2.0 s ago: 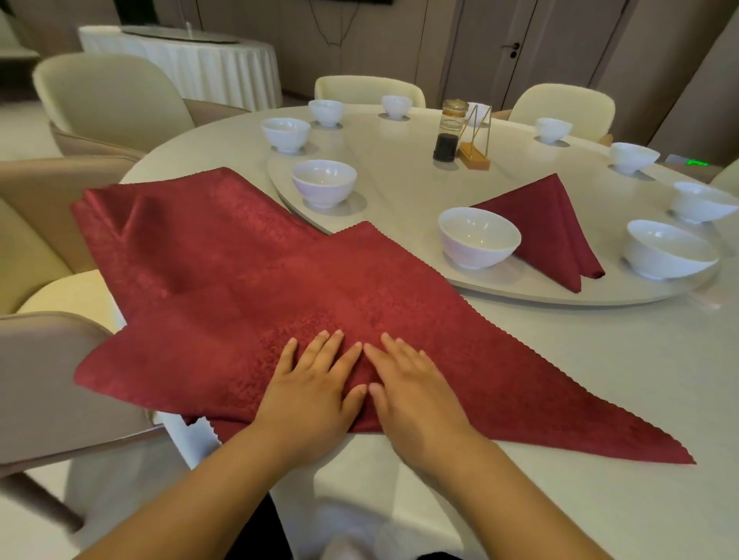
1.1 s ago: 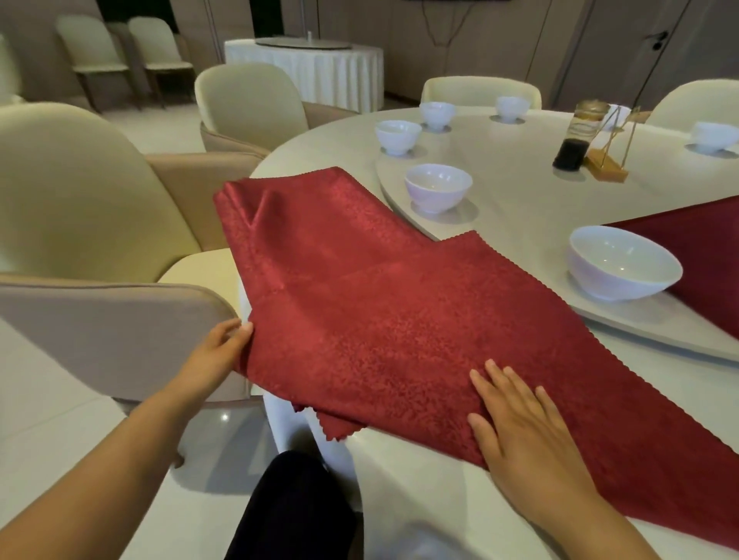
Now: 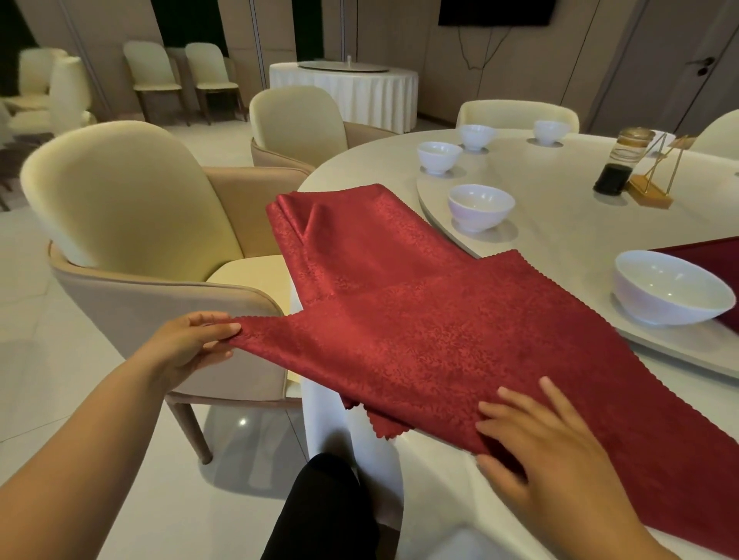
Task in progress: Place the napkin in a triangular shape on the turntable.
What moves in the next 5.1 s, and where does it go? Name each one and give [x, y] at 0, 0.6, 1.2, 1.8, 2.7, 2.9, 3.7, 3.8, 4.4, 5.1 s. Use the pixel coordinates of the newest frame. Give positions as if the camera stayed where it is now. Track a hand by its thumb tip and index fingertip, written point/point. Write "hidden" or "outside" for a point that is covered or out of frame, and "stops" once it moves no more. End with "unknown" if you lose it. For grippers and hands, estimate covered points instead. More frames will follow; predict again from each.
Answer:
red cloth napkin: [485, 358] [497, 372] [508, 362] [518, 355] [513, 357] [516, 355] [515, 350] [514, 351] [526, 364] [549, 383]
left hand: [239, 330]/[235, 320] [312, 269]/[340, 266] [477, 264]/[478, 250] [479, 247]/[471, 237] [508, 423]/[453, 389] [500, 453]/[480, 342] [456, 390]/[454, 387] [471, 422]/[465, 401] [493, 471]/[482, 474] [529, 480]/[487, 469]
right hand: [469, 428]/[472, 431] [522, 412]/[525, 392] [534, 414]/[518, 402] [533, 419]/[517, 402] [502, 425]/[480, 387] [502, 410]/[477, 402] [501, 408]/[475, 401] [494, 426]/[475, 402] [493, 456]/[477, 433] outside

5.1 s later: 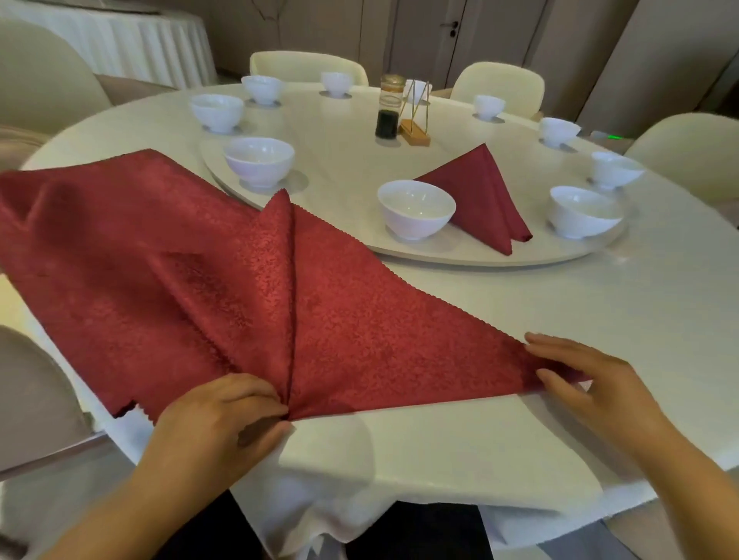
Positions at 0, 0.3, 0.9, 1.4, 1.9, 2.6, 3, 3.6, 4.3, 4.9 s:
red cloth napkin: [318, 312] [316, 309] [279, 309] [277, 299] [289, 299] [277, 295] [293, 294] [283, 296] [279, 299] [284, 288]
left hand: [299, 406]/[287, 411] [289, 405]/[283, 408] [281, 414]/[264, 408] [266, 402]/[255, 370] [286, 365]/[289, 342] [287, 368]/[285, 341] [288, 370]/[284, 346] [344, 399]/[324, 381] [217, 397]/[251, 353] [246, 378]/[296, 337]
right hand: [520, 377]/[503, 351] [549, 387]/[517, 367] [369, 209]/[356, 201] [306, 216]/[294, 208] [314, 209]/[304, 184] [309, 344]/[303, 318] [364, 296]/[362, 273] [368, 300]/[362, 272] [348, 370]/[329, 325] [323, 369]/[302, 356]

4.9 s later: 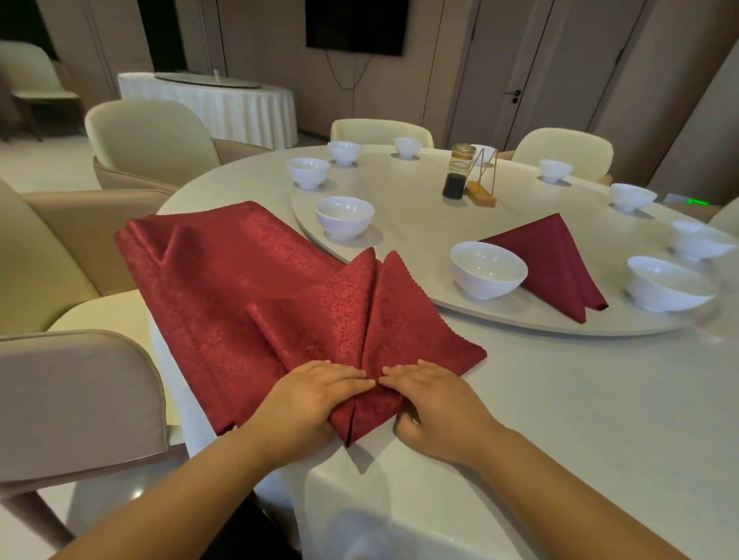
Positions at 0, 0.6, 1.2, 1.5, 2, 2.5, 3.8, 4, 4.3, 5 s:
red cloth napkin: [367, 335] [382, 342] [432, 417] [392, 418] [387, 389] [384, 402] [404, 428] [407, 427] [407, 430] [400, 433]
left hand: [330, 415]/[374, 383] [382, 332]/[351, 333] [414, 274]/[424, 283] [392, 325]/[393, 335] [364, 298]/[362, 302] [267, 377]/[274, 362] [254, 360]/[287, 368] [327, 346]/[348, 331] [430, 411]/[397, 392] [409, 432]/[385, 405]
right hand: [399, 417]/[375, 401] [413, 343]/[398, 338] [460, 307]/[459, 324] [426, 351]/[442, 362] [426, 329]/[433, 330] [497, 379]/[491, 373] [530, 381]/[507, 374] [511, 374]/[479, 372] [422, 390]/[406, 360] [469, 383]/[476, 352]

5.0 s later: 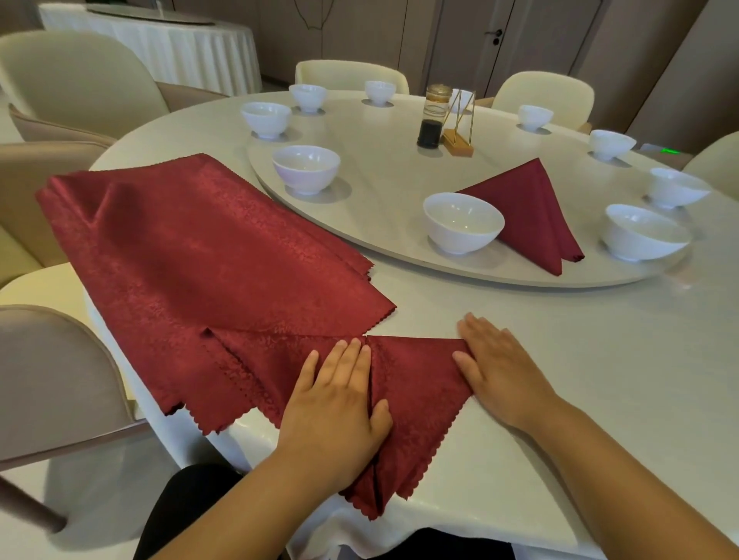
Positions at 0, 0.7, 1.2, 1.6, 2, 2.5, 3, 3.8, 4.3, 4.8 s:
red cloth napkin: [369, 398] [373, 401] [359, 401] [367, 403] [376, 426] [376, 208] [376, 369] [369, 374] [363, 373] [414, 367]
left hand: [378, 397]/[354, 370] [363, 382]/[355, 359] [272, 381]/[230, 317] [261, 294]/[268, 290] [307, 385]/[304, 371] [285, 187]/[272, 184] [304, 424]/[303, 395] [246, 380]/[225, 387] [246, 379]/[244, 373] [438, 313]/[448, 317]
right hand: [441, 343]/[450, 310] [370, 354]/[351, 313] [363, 350]/[348, 315] [401, 342]/[390, 315] [411, 362]/[406, 360] [441, 200]/[434, 190] [428, 429]/[417, 413] [347, 407]/[347, 325] [370, 401]/[345, 326] [436, 387]/[402, 342]

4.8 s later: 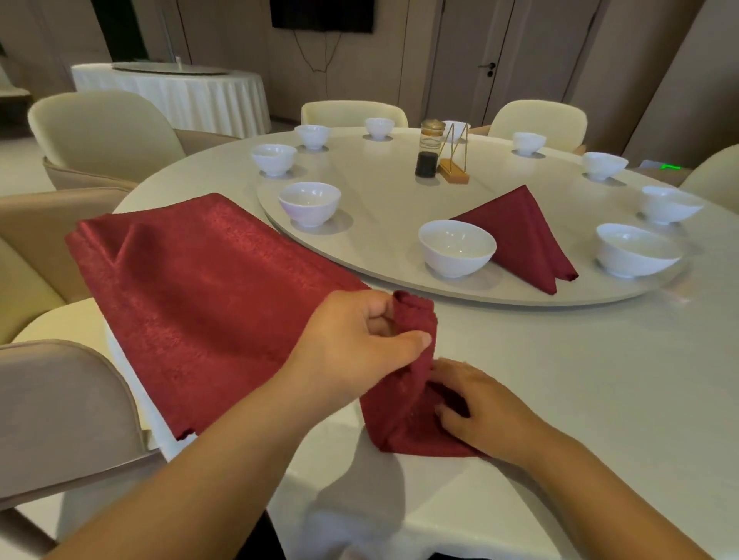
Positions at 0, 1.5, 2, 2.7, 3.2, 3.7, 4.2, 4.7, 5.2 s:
red cloth napkin: [410, 387] [427, 410] [428, 405] [431, 405] [437, 391] [468, 345] [494, 318] [493, 315] [488, 315]
left hand: [426, 335]/[433, 339] [471, 398]/[474, 353] [407, 328]/[411, 309] [407, 330]/[410, 305] [400, 328]/[409, 300] [439, 336]/[430, 333] [425, 275]/[425, 267] [394, 280]/[388, 260] [385, 283]/[374, 275]
right hand: [432, 406]/[402, 364] [484, 392]/[472, 427] [455, 365]/[465, 326] [452, 420]/[470, 405] [414, 423]/[401, 419] [479, 317]/[469, 309] [497, 298]/[506, 290] [516, 310]/[509, 282] [518, 310]/[510, 282]

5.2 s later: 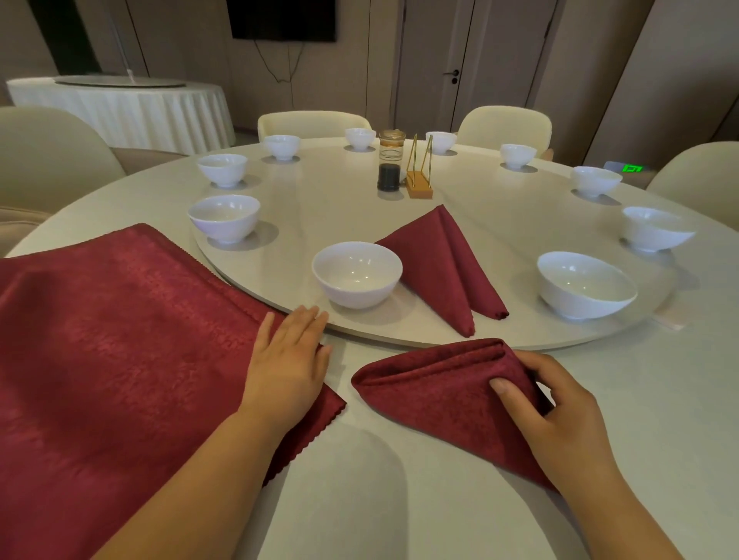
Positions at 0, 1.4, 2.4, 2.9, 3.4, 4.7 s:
red cloth napkin: [456, 398] [484, 388] [496, 267] [469, 262] [470, 264] [471, 257]
left hand: [331, 338]/[321, 323] [403, 361]/[381, 336] [346, 332]/[322, 347] [349, 345]/[334, 312] [351, 345]/[335, 310] [355, 346]/[336, 318]
right hand: [495, 390]/[483, 352] [508, 371]/[512, 369] [522, 237]/[520, 236] [470, 251]/[500, 221] [485, 285]/[505, 269] [485, 294]/[492, 289]

